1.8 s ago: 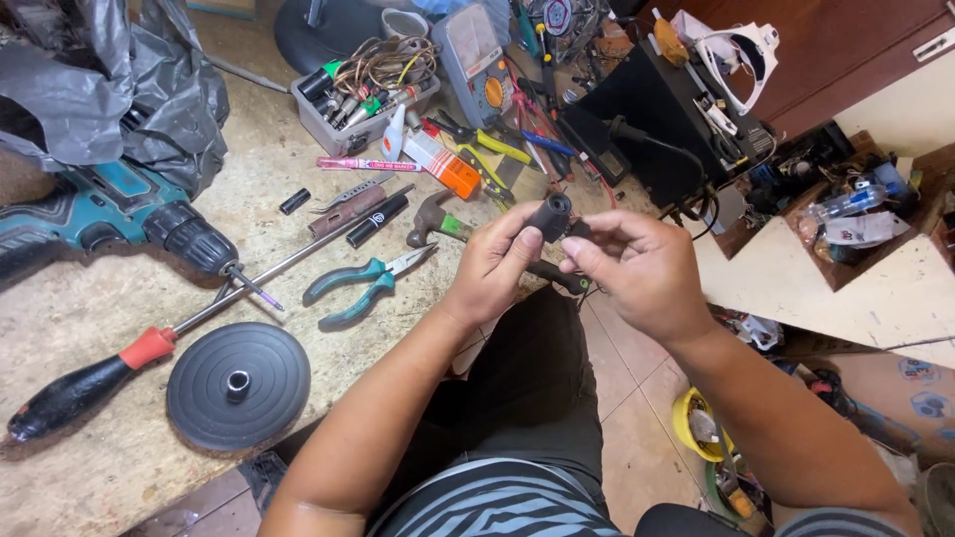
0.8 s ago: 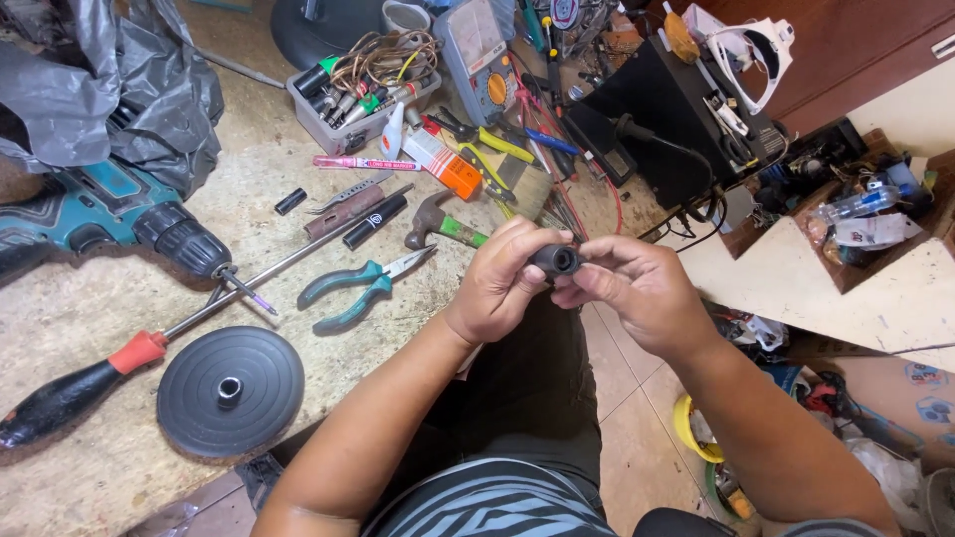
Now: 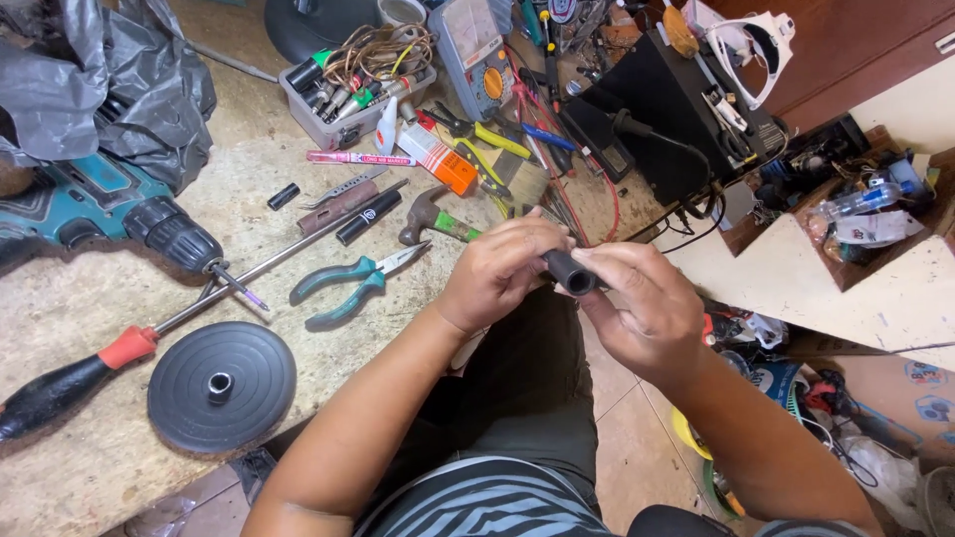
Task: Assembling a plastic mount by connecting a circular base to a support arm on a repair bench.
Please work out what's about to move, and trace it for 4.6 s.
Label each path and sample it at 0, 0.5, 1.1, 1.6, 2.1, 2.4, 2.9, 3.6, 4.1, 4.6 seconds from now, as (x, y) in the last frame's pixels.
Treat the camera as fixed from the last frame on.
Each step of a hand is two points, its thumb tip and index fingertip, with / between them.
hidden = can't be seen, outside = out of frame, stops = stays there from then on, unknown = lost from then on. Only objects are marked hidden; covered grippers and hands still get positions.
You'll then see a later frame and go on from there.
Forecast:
black plastic support arm with knob: (561, 267) (567, 287) (556, 284) (563, 294) (562, 293) (563, 294) (557, 276) (549, 261) stops
left hand: (558, 261)/(571, 243) (563, 281)/(572, 258) (562, 270)/(554, 261) (566, 293)/(558, 282) (567, 285)/(561, 269) (567, 274)/(569, 254) (570, 308)/(573, 247) (536, 270)/(554, 253) stops
right hand: (566, 280)/(575, 256) (579, 296)/(579, 283) (563, 295)/(562, 277) (562, 303)/(562, 284) (564, 308)/(566, 283) (570, 309)/(576, 289) (560, 290)/(567, 263) (570, 294)/(582, 285) (564, 286)/(577, 276) (563, 282)/(578, 269)

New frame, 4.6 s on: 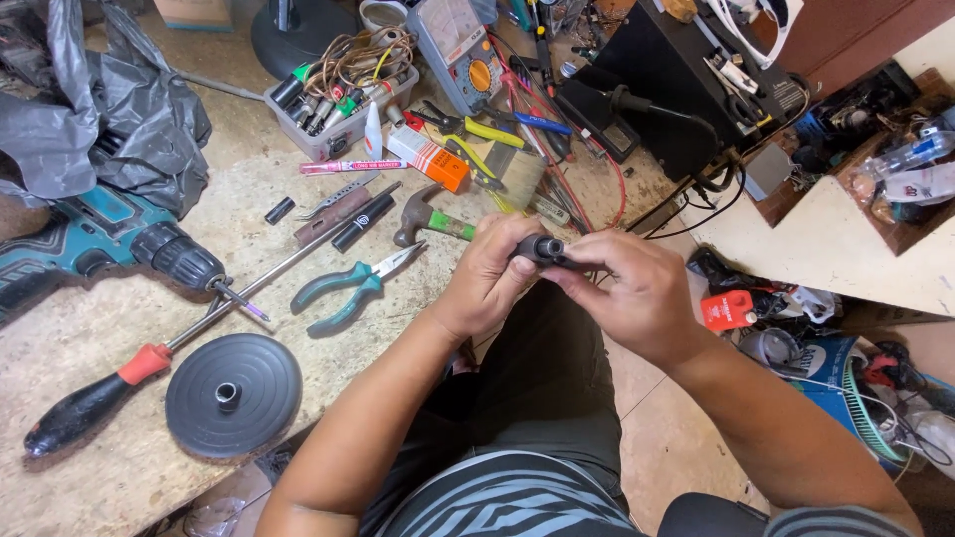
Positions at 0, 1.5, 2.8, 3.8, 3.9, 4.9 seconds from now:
black plastic support arm with knob: (537, 249) (566, 248) (576, 251) (575, 250) (573, 249) (570, 260)
left hand: (529, 260)/(547, 235) (616, 204)/(600, 213) (630, 231)/(611, 229) (600, 263)/(603, 178) (606, 262)/(605, 178) (613, 220)/(596, 189)
right hand: (552, 269)/(565, 254) (561, 264)/(561, 233) (573, 267)/(578, 246) (576, 255)/(576, 231) (574, 257)/(577, 236) (572, 288)/(578, 269)

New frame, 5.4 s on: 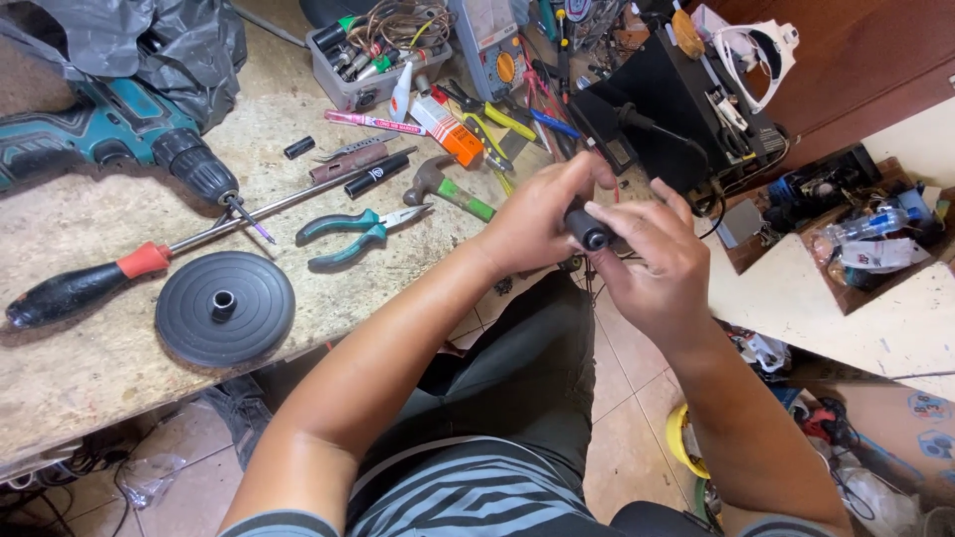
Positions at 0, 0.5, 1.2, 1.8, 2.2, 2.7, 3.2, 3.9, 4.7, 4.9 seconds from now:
black plastic support arm with knob: (582, 225) (502, 218) (423, 251) (414, 261) (412, 253) (437, 241) (430, 228) (536, 209) (625, 221) (637, 224)
left hand: (600, 229)/(608, 182) (495, 225)/(508, 213) (415, 228)/(439, 225) (403, 225)/(428, 220) (412, 225)/(435, 227) (459, 268)/(444, 216) (441, 283)/(431, 200) (551, 271)/(546, 188) (629, 248)/(630, 203) (629, 225)/(639, 197)
right hand: (581, 239)/(591, 213) (515, 231)/(514, 204) (442, 236)/(434, 208) (443, 230)/(434, 206) (442, 238)/(436, 211) (460, 250)/(462, 235) (462, 251)/(467, 232) (557, 233)/(567, 219) (632, 228)/(646, 211) (641, 226)/(654, 207)

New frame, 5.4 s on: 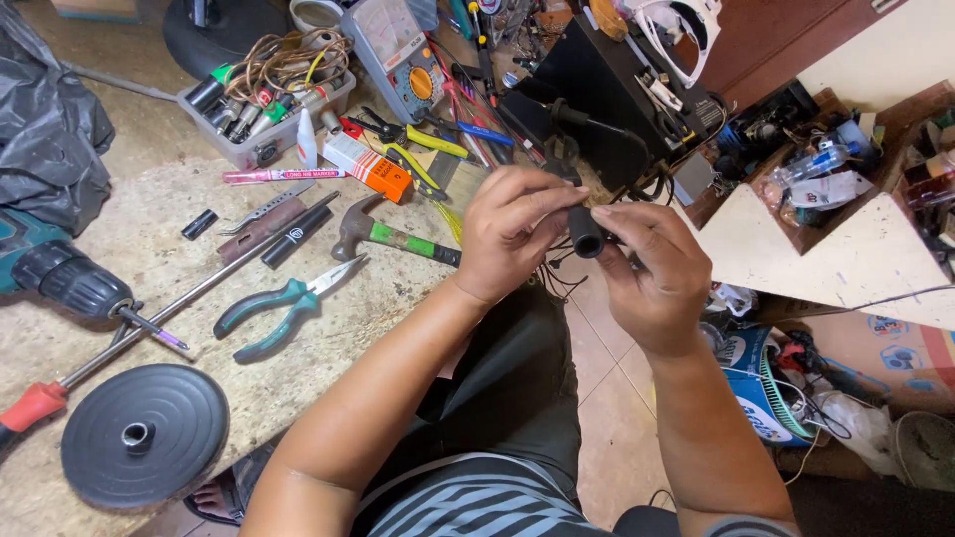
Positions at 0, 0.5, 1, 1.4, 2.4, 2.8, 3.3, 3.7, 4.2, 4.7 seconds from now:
black plastic support arm with knob: (577, 216) (598, 211) (600, 215) (576, 203) (530, 195) (531, 196) (528, 201) (525, 203) (527, 205) (527, 215)
left hand: (574, 205)/(583, 193) (597, 203)/(610, 192) (597, 206)/(615, 192) (576, 200)/(583, 182) (536, 193)/(551, 175) (541, 202)/(550, 181) (530, 198)/(544, 178) (526, 195)/(544, 177) (530, 199)/(546, 179) (528, 201)/(547, 190)
right hand: (590, 233)/(593, 212) (607, 226)/(616, 203) (604, 221)/(614, 197) (577, 214)/(588, 186) (543, 216)/(543, 194) (543, 217)/(544, 195) (540, 221)/(538, 203) (537, 223)/(534, 206) (539, 223)/(536, 203) (535, 240)/(531, 225)

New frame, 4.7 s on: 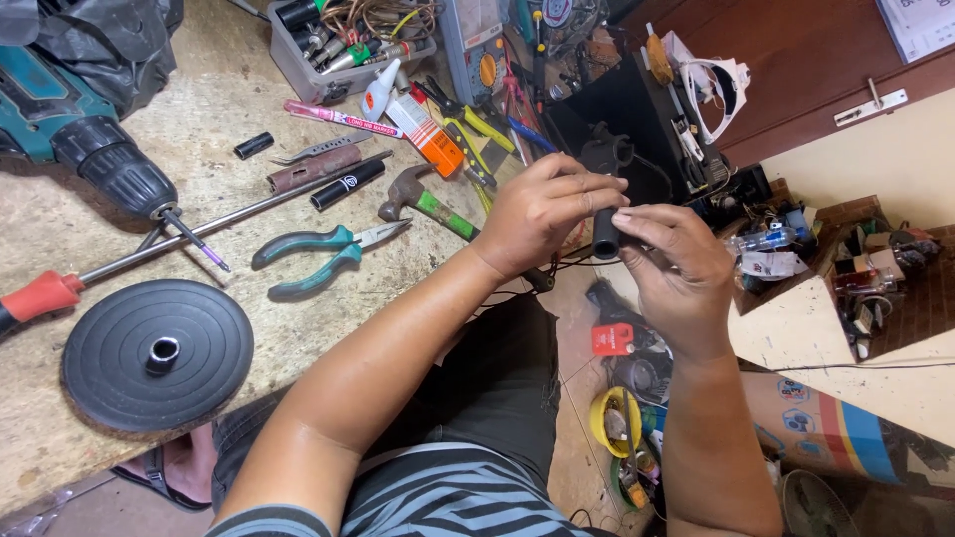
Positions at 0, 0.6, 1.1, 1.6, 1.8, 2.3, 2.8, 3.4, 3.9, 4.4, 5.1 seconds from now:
black plastic support arm with knob: (604, 213) (614, 267) (522, 295) (408, 335) (388, 343) (386, 350) (419, 340) stops
black circular plastic base: (157, 355) (157, 355) (157, 355) (191, 377) (189, 377) (224, 389) (297, 381) (294, 394) (331, 398) (328, 372) (322, 365)
left hand: (604, 201)/(627, 195) (607, 262)/(631, 251) (351, 334)/(317, 308) (203, 369)/(184, 355) (223, 432)/(105, 494) (283, 405)/(225, 413) (318, 409)/(259, 346) (334, 418)/(300, 324) (366, 425)/(342, 345) (356, 391)/(344, 308) (342, 366)/(335, 285)
right hand: (608, 237)/(613, 222) (609, 277)/(618, 259) (516, 310)/(508, 291) (405, 348)/(389, 339) (370, 361)/(356, 342) (359, 367)/(349, 341) (394, 361)/(379, 331) (398, 356)/(376, 336) (389, 364)/(373, 348) (382, 361)/(374, 355) (371, 354)/(383, 364)

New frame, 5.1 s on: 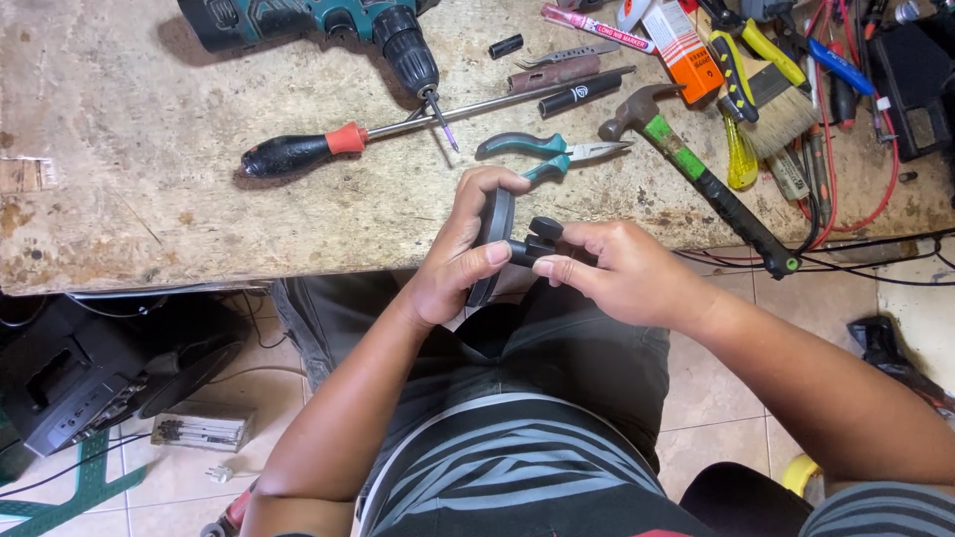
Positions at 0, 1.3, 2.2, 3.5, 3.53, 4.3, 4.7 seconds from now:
right hand: (539, 261)/(546, 276) (537, 263)/(534, 237) (531, 268)/(533, 237) (531, 270)/(535, 216) (528, 270)/(531, 220) (523, 270)/(524, 249) (523, 265)/(529, 233)

